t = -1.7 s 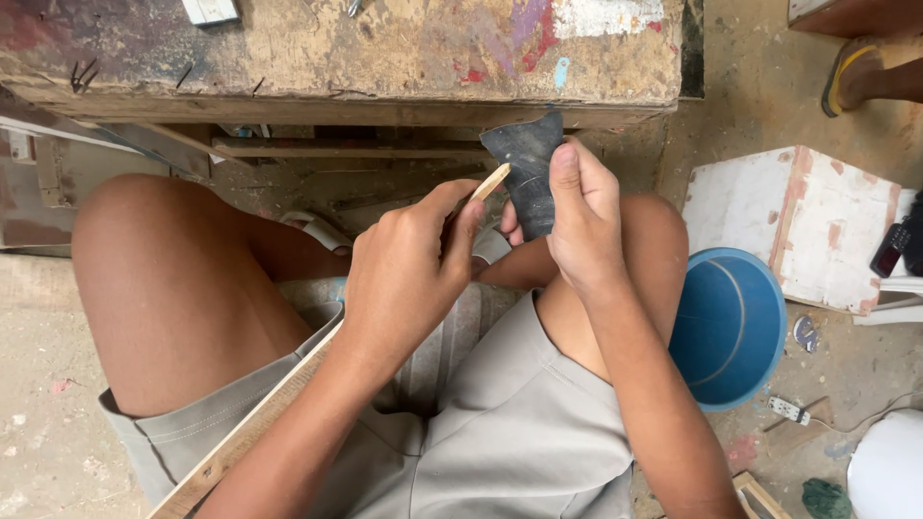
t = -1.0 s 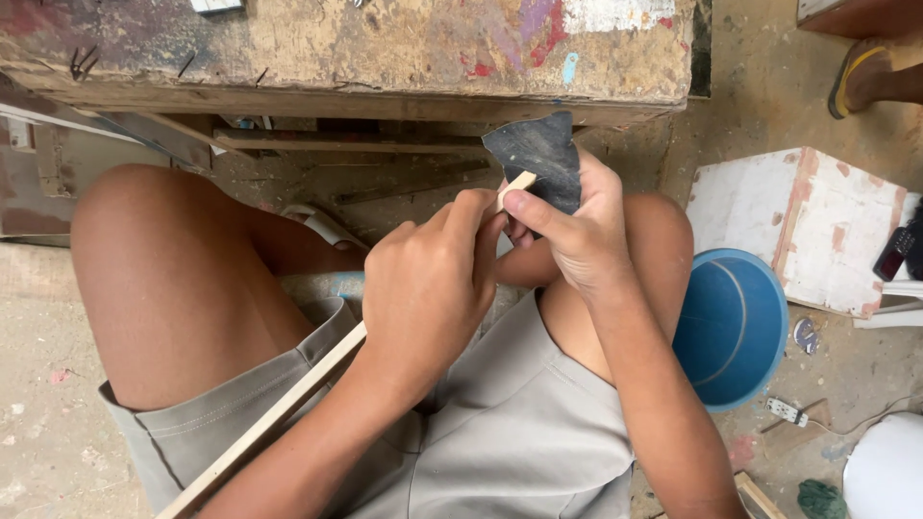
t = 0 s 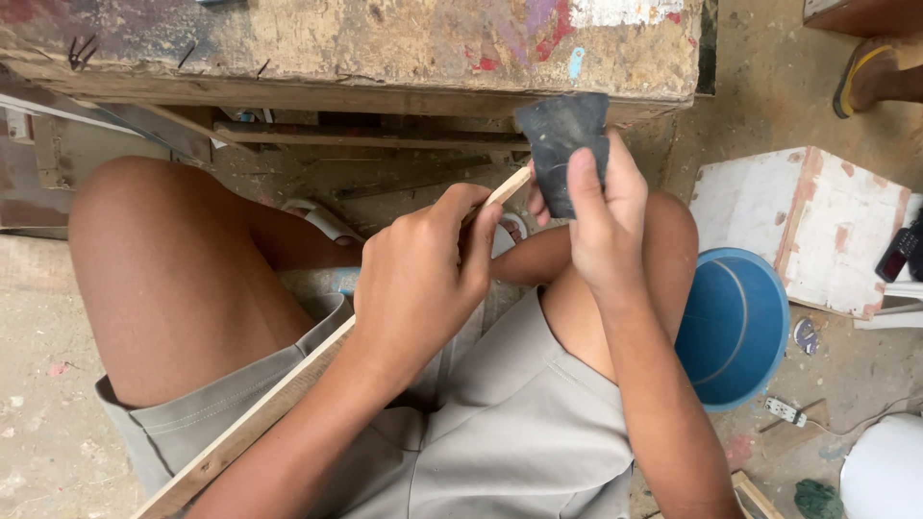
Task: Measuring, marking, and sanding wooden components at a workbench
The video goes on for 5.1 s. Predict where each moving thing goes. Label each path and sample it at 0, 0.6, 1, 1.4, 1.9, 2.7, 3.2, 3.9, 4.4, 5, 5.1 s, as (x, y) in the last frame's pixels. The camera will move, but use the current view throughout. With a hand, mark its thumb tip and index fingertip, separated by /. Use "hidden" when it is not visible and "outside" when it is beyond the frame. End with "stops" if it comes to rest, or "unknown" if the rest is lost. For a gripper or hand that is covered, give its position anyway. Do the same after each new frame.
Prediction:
long thin wooden strip: (286, 392) (276, 395) (268, 397) (257, 404) (239, 411) (242, 409) (237, 415) (228, 427) (226, 426) (230, 421) (229, 418)
dark gray sandpaper piece: (562, 144) (554, 164) (529, 180) (499, 197) (493, 205) (500, 181) (493, 191) (481, 216) (483, 216) (486, 193) (495, 171)
left hand: (490, 214)/(482, 210) (484, 205)/(480, 207) (473, 195)/(477, 196) (457, 189)/(475, 185) (449, 188)/(489, 181) (448, 200)/(458, 239) (453, 196)/(462, 240) stops
right hand: (585, 151)/(555, 148) (527, 171)/(545, 181) (537, 173)/(522, 142) (516, 200)/(491, 162) (501, 209)/(482, 166) (496, 209)/(479, 160) (499, 218)/(479, 166) (496, 206)/(477, 167) (498, 206)/(480, 161) (494, 216)/(471, 160) (497, 208)/(478, 152)

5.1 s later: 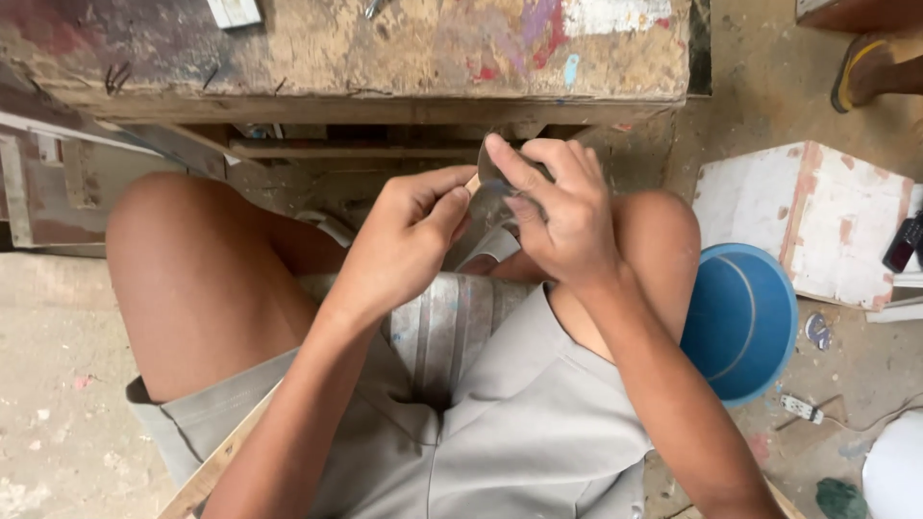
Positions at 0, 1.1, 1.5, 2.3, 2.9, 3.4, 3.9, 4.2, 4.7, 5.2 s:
long thin wooden strip: (261, 408) (265, 413) (260, 415) (271, 412) (269, 414) (272, 417) (280, 414) (275, 419) (222, 466) (242, 443)
dark gray sandpaper piece: (498, 174) (488, 205) (488, 206) (488, 215) (485, 229) (500, 214) (512, 197) (508, 200) (501, 229) (522, 203)
left hand: (464, 196)/(473, 237) (458, 199)/(478, 234) (457, 201)/(479, 234) (450, 207)/(485, 209) (453, 216)/(483, 201) (464, 218)/(489, 217) (470, 219)/(491, 234) (469, 216)/(498, 219) (462, 213)/(484, 209) (479, 214)/(471, 242)
right hand: (501, 208)/(481, 157) (498, 222)/(480, 162) (495, 217)/(484, 170) (487, 235)/(481, 175) (510, 213)/(481, 189) (510, 206)/(499, 187) (518, 206)/(497, 189) (513, 202)/(502, 191) (495, 224)/(482, 205) (511, 188)/(519, 196)

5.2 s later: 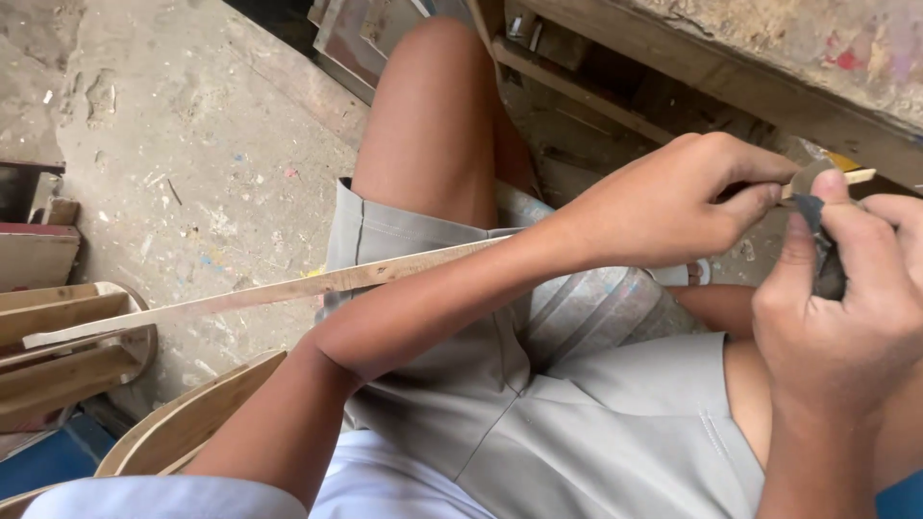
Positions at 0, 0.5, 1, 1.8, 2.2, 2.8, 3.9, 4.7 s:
long thin wooden strip: (411, 264) (410, 263) (413, 263) (470, 264) (472, 264) (470, 262) (469, 266) (444, 270)
dark gray sandpaper piece: (813, 219) (816, 211) (820, 234) (771, 215) (815, 209) (795, 225) (832, 226) (868, 247)
left hand: (772, 195)/(736, 221) (768, 191)/(732, 213) (768, 209)/(781, 230) (742, 200)/(721, 219) (758, 199)/(727, 226) (770, 213)/(734, 236) (797, 209)/(754, 243) (779, 221)/(842, 228)
right hand: (813, 195)/(815, 209) (811, 189)/(812, 206) (835, 199)/(848, 181) (808, 213)/(807, 174) (817, 212)/(825, 180) (830, 223)/(821, 209) (830, 225)/(825, 204) (856, 234)/(850, 239)

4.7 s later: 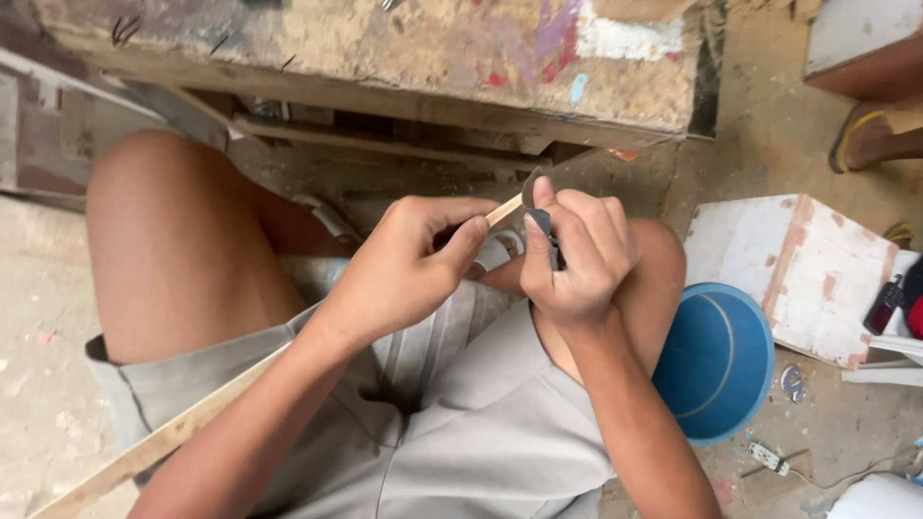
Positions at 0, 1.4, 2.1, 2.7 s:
long thin wooden strip: (213, 404) (208, 395) (174, 317) (208, 269)
dark gray sandpaper piece: (539, 216) (614, 186) (534, 45) (534, 45)
left hand: (477, 223)/(518, 210) (476, 193)/(514, 178) (460, 115)/(450, 55) (441, 87)/(399, 49)
right hand: (524, 213)/(530, 214) (593, 168)/(598, 142) (494, 81)/(543, 10) (591, 50)/outside

